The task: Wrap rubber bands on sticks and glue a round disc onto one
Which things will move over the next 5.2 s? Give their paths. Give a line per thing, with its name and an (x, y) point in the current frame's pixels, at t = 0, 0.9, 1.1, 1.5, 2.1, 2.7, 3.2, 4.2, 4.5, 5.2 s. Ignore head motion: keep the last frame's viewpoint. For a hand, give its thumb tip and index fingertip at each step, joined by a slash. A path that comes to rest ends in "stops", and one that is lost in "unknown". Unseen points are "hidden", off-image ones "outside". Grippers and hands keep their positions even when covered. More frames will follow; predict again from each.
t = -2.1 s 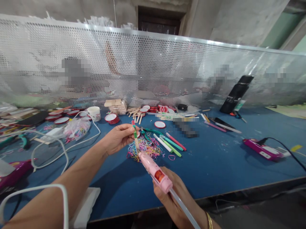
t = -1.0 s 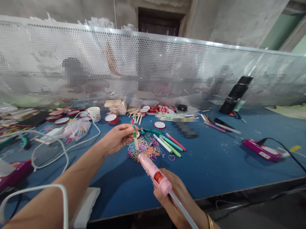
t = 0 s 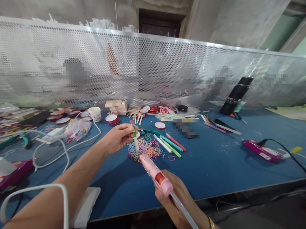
pink hot glue gun: (156, 174) (156, 174) (156, 175) (154, 176) (180, 177) (210, 159) (207, 159) (212, 165) stops
craft stick wrapped with rubber bands: (135, 136) (135, 135) (134, 135) (134, 136) (133, 133) (123, 124) (124, 124) (117, 119) stops
white round disc with red rim: (137, 135) (137, 135) (137, 135) (137, 135) (137, 135) (137, 135) (137, 135) (131, 135) (130, 136) (138, 135)
left hand: (134, 129)/(136, 129) (134, 128)/(135, 128) (134, 128)/(135, 128) (134, 128)/(135, 128) (131, 126)/(132, 125) (122, 117)/(123, 116) (121, 117)/(123, 116) (112, 113)/(114, 113) stops
right hand: (159, 190)/(157, 186) (160, 192)/(158, 187) (160, 192)/(158, 188) (159, 194)/(156, 183) (188, 189)/(183, 177) (222, 166)/(213, 157) (219, 167)/(210, 158) (128, 137)/(138, 130) (126, 138)/(136, 131) (135, 141)/(142, 125)

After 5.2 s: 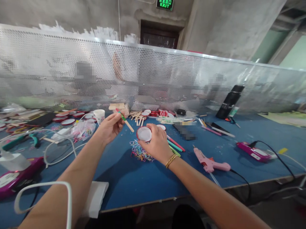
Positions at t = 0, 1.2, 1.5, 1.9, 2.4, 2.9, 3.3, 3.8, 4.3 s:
craft stick wrapped with rubber bands: (125, 121) (133, 126) stops
left hand: (122, 114)/(123, 114) (133, 123)/(134, 123) (133, 124)/(135, 123) stops
right hand: (140, 140)/(147, 126) (136, 148)/(145, 131) stops

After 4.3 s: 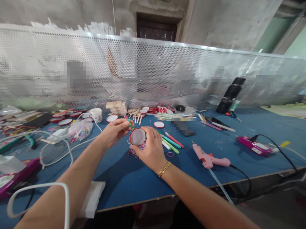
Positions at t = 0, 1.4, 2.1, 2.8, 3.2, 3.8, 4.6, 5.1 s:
craft stick wrapped with rubber bands: (130, 124) (137, 123) (137, 122) (136, 122) (136, 122) (129, 121) (124, 128) (123, 130)
white round disc with red rim: (138, 137) (145, 134) (145, 134) (143, 134) (142, 134) (130, 131) (123, 138) (122, 138)
left hand: (130, 123)/(132, 122) (136, 131)/(140, 130) (138, 136)/(141, 133) (136, 136)/(139, 133) (135, 134)/(137, 131) (127, 130)/(127, 128) (118, 136)/(121, 135) (116, 137)/(120, 137)
right hand: (131, 145)/(141, 129) (140, 139)/(148, 126) (139, 139)/(148, 126) (138, 141)/(147, 126) (138, 140)/(147, 126) (140, 138)/(150, 124) (143, 137)/(151, 125) (143, 137)/(150, 125)

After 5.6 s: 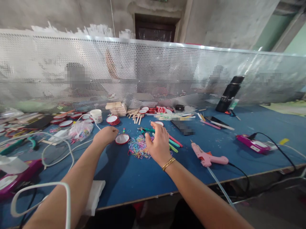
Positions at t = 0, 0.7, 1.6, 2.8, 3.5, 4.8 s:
wooden chopstick: hidden hidden hidden (146, 100) (115, 119) (166, 97)
wooden chopstick: hidden hidden hidden (146, 100) (115, 119) (167, 96)
clear printed chopstick wrapper: hidden hidden hidden (146, 100) (113, 117) (145, 178)
left hand: (117, 133)/(119, 134) (120, 121)/(122, 124) (131, 130)/(131, 132) (134, 128)/(134, 125) (113, 113)/(116, 114) (148, 182)/(153, 183)
right hand: (149, 134)/(151, 124) (161, 94)/(158, 94) (158, 111)/(159, 111) (125, 105)/(121, 100) (121, 126)/(121, 122) (172, 75)/(168, 84)

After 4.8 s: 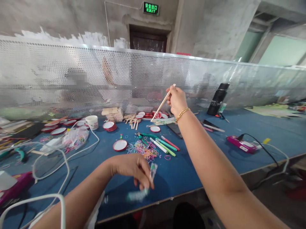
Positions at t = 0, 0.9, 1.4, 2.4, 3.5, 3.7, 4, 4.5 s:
green-handled cutting pliers: (145, 137) (145, 137) (145, 136) (144, 135) (137, 123) (135, 126) (133, 124) (143, 129)
wooden chopstick: (163, 104) (134, 135) (126, 126) (124, 126) (124, 134) (124, 134) (122, 134) (120, 131)
wooden chopstick: (164, 102) (148, 121) hidden hidden hidden hidden hidden hidden
left hand: (150, 188)/(155, 188) (140, 135)/(138, 138) (136, 128)/(133, 131) (126, 123)/(126, 125) (135, 125)/(137, 131) (136, 128)/(133, 132) (133, 126)/(132, 129) (122, 121)/(131, 127)
right hand: (168, 83)/(164, 92) (149, 103)/(146, 106) (136, 128)/(137, 136) (149, 134)/(148, 133) (143, 125)/(142, 122) (136, 129)/(140, 126) (130, 143)/(137, 127) (133, 139)/(132, 137)

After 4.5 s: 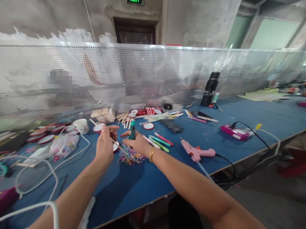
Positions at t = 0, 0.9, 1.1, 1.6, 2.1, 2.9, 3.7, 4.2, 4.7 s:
green-handled cutting pliers: (132, 129) (133, 128) (135, 125) (134, 126) (126, 134) (116, 139) (118, 138) (120, 142) (121, 141)
wooden chopstick: (106, 135) (100, 133) (101, 133) (99, 138) (82, 141) (81, 142) (83, 142) (87, 139) (87, 140)
left hand: (107, 124)/(118, 129) (102, 123)/(113, 128) (107, 123)/(115, 129) (122, 132)/(120, 143) (103, 127)/(106, 134) (103, 126)/(108, 134) (108, 128)/(110, 136) (111, 130)/(111, 139) (112, 130)/(111, 139)
right hand: (122, 141)/(121, 139) (123, 134)/(124, 140) (125, 132)/(127, 136) (124, 134)/(128, 138) (124, 147)/(122, 141) (120, 157)/(110, 144) (119, 153)/(118, 138) (126, 155)/(125, 148) (122, 151)/(122, 147)

